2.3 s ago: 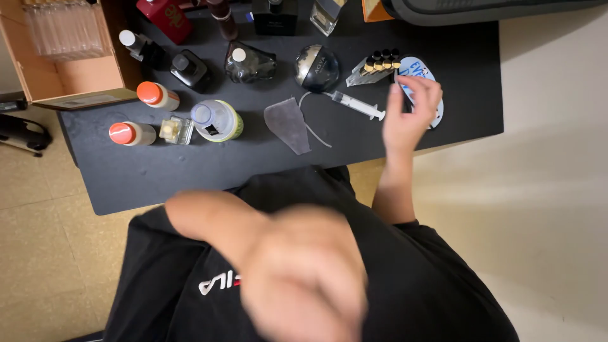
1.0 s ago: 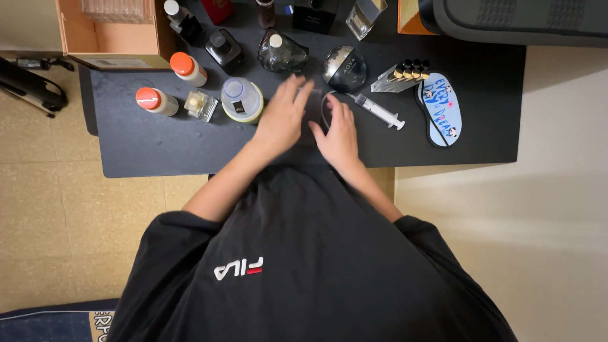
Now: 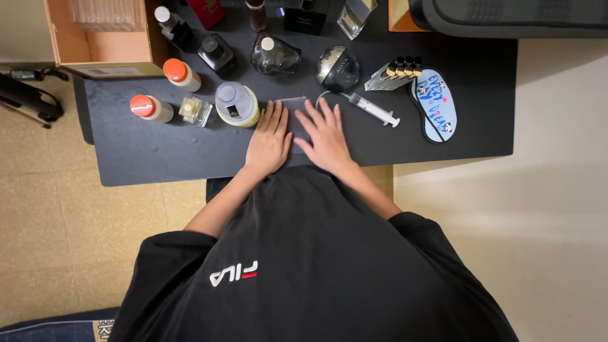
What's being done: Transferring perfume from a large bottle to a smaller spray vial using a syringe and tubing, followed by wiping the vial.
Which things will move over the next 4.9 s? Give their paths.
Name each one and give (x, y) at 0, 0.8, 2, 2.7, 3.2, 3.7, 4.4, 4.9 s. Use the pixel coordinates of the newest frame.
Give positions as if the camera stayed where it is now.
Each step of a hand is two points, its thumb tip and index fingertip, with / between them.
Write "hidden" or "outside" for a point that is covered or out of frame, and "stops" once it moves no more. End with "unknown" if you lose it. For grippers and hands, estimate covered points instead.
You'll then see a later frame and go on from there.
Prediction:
small clear glass vial: (376, 81) (379, 82) (291, 122) (282, 127) stops
gold spray cap with dip tube: (391, 72) (393, 76) (293, 114) (281, 120) stops
left hand: (291, 133)/(286, 109) (291, 139)/(290, 116) (301, 130)/(297, 105) (297, 128)/(299, 118) stops
right hand: (297, 141)/(297, 112) (378, 79)/(382, 68) (299, 114)/(304, 104) (289, 119)/(294, 111) (291, 118)/(294, 110) (287, 124)/(298, 114) (289, 120)/(295, 112) (290, 125)/(294, 114)

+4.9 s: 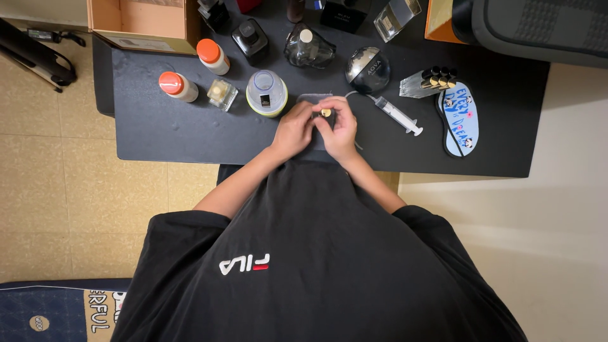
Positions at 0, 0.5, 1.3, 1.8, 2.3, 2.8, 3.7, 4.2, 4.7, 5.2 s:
gold spray cap with dip tube: (326, 112) (324, 108) (326, 111) (327, 110) (329, 109) (329, 109) stops
right hand: (314, 117)/(319, 107) (328, 112)/(324, 93) (326, 114)/(320, 106) (318, 116)/(322, 105) (326, 114)/(326, 103) (315, 113)/(330, 94) (317, 110)/(323, 98) (317, 108)/(322, 95) (319, 106)/(326, 93) (314, 108)/(318, 97)

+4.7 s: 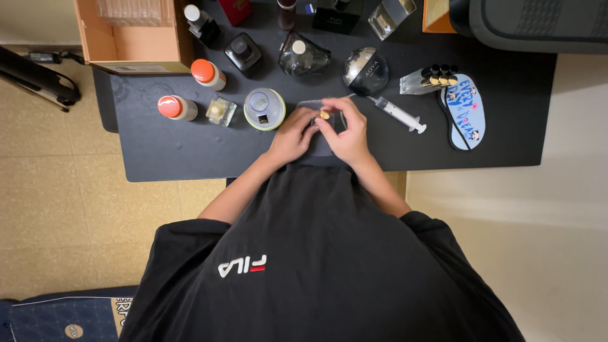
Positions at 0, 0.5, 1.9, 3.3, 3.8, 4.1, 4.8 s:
gold spray cap with dip tube: (325, 115) (325, 119) (319, 98) stops
plastic syringe with tubing: (401, 115) (401, 115) (401, 115) (413, 127) (443, 112) (404, 98) (381, 86)
left hand: (319, 127)/(322, 117) (316, 126)/(321, 118) (317, 130)/(321, 114) (299, 160)/(307, 140) (270, 117)/(273, 104) (269, 127)/(282, 104) (218, 103)/(242, 96)
right hand: (316, 119)/(321, 106) (311, 121)/(314, 111) (324, 105)/(323, 99) (415, 136)/(422, 125) (443, 132)/(462, 110) (410, 115)/(430, 91) (396, 102)/(414, 83)

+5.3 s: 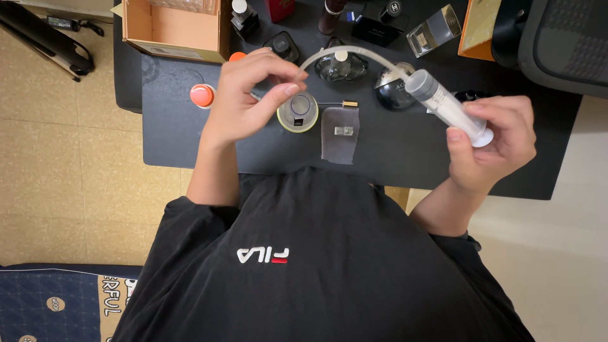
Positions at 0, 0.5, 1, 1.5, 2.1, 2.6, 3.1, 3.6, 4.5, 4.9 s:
plastic syringe with tubing: (448, 107) (421, 129) (403, 138) (397, 129) (404, 137) (399, 131) (405, 125) (404, 125) (401, 121) (398, 121)
left hand: (298, 88)/(303, 76) (331, 141)/(339, 145) (394, 157)/(412, 115) (382, 134)/(404, 114) (383, 139)/(409, 122) (376, 128)/(400, 115) (387, 123)/(406, 111) (384, 123)/(401, 108) (384, 119)/(396, 108) (382, 119)/(396, 107)
right hand: (452, 125)/(475, 108) (427, 142)/(442, 127) (403, 153)/(413, 132) (432, 156)/(446, 131) (423, 160)/(435, 141) (422, 149)/(432, 150) (450, 133)/(464, 145) (465, 137)/(482, 150) (462, 132)/(444, 129) (451, 128)/(433, 127)

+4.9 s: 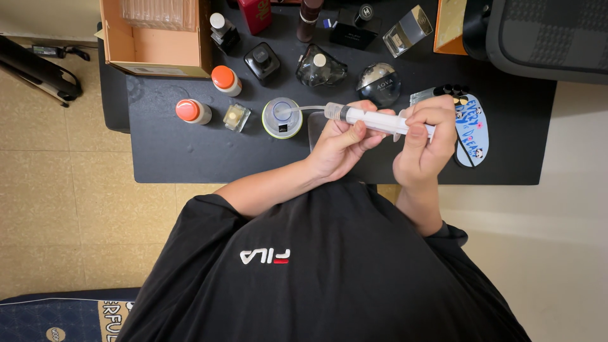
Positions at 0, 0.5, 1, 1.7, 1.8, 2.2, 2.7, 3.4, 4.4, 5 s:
plastic syringe with tubing: (373, 120) (373, 124) (368, 120) (371, 121) (370, 116) (394, 110) (397, 99) (400, 103) (409, 103) (432, 106)
right hand: (421, 122)/(407, 123) (414, 126)/(403, 114) (400, 118)/(392, 118) (419, 121)/(404, 123) (406, 122)/(398, 113) (444, 107)/(421, 87) (458, 90)/(442, 71) (467, 97)/(453, 82) (472, 100)/(455, 85) (504, 113)/(487, 95)

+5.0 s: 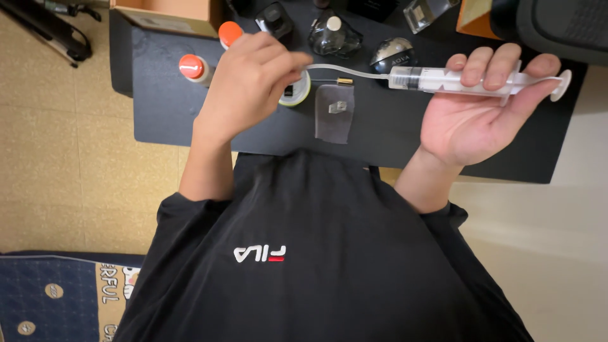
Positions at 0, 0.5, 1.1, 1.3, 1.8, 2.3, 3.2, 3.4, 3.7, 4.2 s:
plastic syringe with tubing: (468, 82) (533, 120) (523, 123) (528, 124) (514, 123) (482, 115) (457, 99) stops
left hand: (298, 73)/(306, 60) (354, 103)/(365, 96) (357, 98)/(368, 91) (356, 99)/(370, 90) (355, 100)/(368, 91) (336, 119)/(344, 86) (332, 98)/(338, 110) stops
right hand: (551, 95)/(534, 73) outside/(595, 134) outside/(568, 145) outside/(571, 149) outside/(551, 156) (576, 139)/(509, 141) (536, 89)/(488, 114) (530, 88)/(485, 113) (528, 83)/(485, 108) (556, 93)/(489, 114)

